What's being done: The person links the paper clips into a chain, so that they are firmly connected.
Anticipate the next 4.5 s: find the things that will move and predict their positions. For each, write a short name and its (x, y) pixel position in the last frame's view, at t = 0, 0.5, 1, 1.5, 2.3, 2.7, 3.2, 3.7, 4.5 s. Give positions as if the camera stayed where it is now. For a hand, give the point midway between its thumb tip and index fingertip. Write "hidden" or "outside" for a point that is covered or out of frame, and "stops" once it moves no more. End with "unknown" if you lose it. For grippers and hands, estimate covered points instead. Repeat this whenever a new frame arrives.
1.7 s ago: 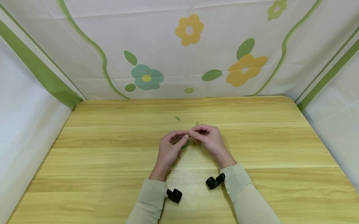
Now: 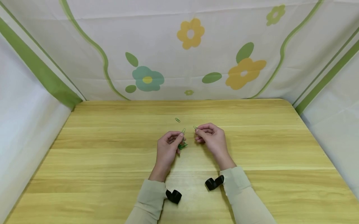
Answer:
green paper clip chain: (182, 146) (182, 146) (183, 147) (182, 147) (180, 147) (182, 147) (183, 149) (172, 147) (172, 146)
green paper clip: (195, 128) (190, 129) (187, 131) (187, 131) (187, 130) (190, 129) hidden hidden hidden
left hand: (183, 134) (184, 135) (185, 136) (184, 136) (182, 134) (184, 135) (187, 137) (156, 129) (160, 128)
right hand: (197, 130) (192, 130) (190, 131) (189, 133) (190, 131) (192, 129) (190, 132) (184, 122) (185, 123)

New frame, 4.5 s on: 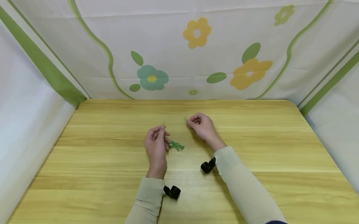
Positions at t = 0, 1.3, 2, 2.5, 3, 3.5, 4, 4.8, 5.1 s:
green paper clip chain: (176, 146) (182, 141) (184, 142) (184, 142) (183, 141) (180, 139) (199, 136) (189, 139) (179, 139)
green paper clip: (186, 121) (195, 128) (190, 131) (189, 133) (189, 132) (192, 133) hidden hidden hidden
left hand: (164, 127) (185, 133) (187, 136) (187, 136) (186, 135) (187, 136) (204, 135) (160, 127) (148, 129)
right hand: (189, 122) (196, 129) (192, 131) (190, 133) (190, 134) (195, 133) (213, 126) (233, 123) (212, 136)

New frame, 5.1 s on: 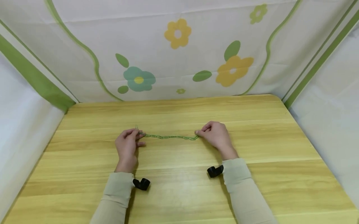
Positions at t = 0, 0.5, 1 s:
green paper clip chain: (168, 137) (173, 136) (179, 145)
left hand: (137, 129) (152, 123) (175, 125)
right hand: (200, 132) (189, 126) (185, 124)

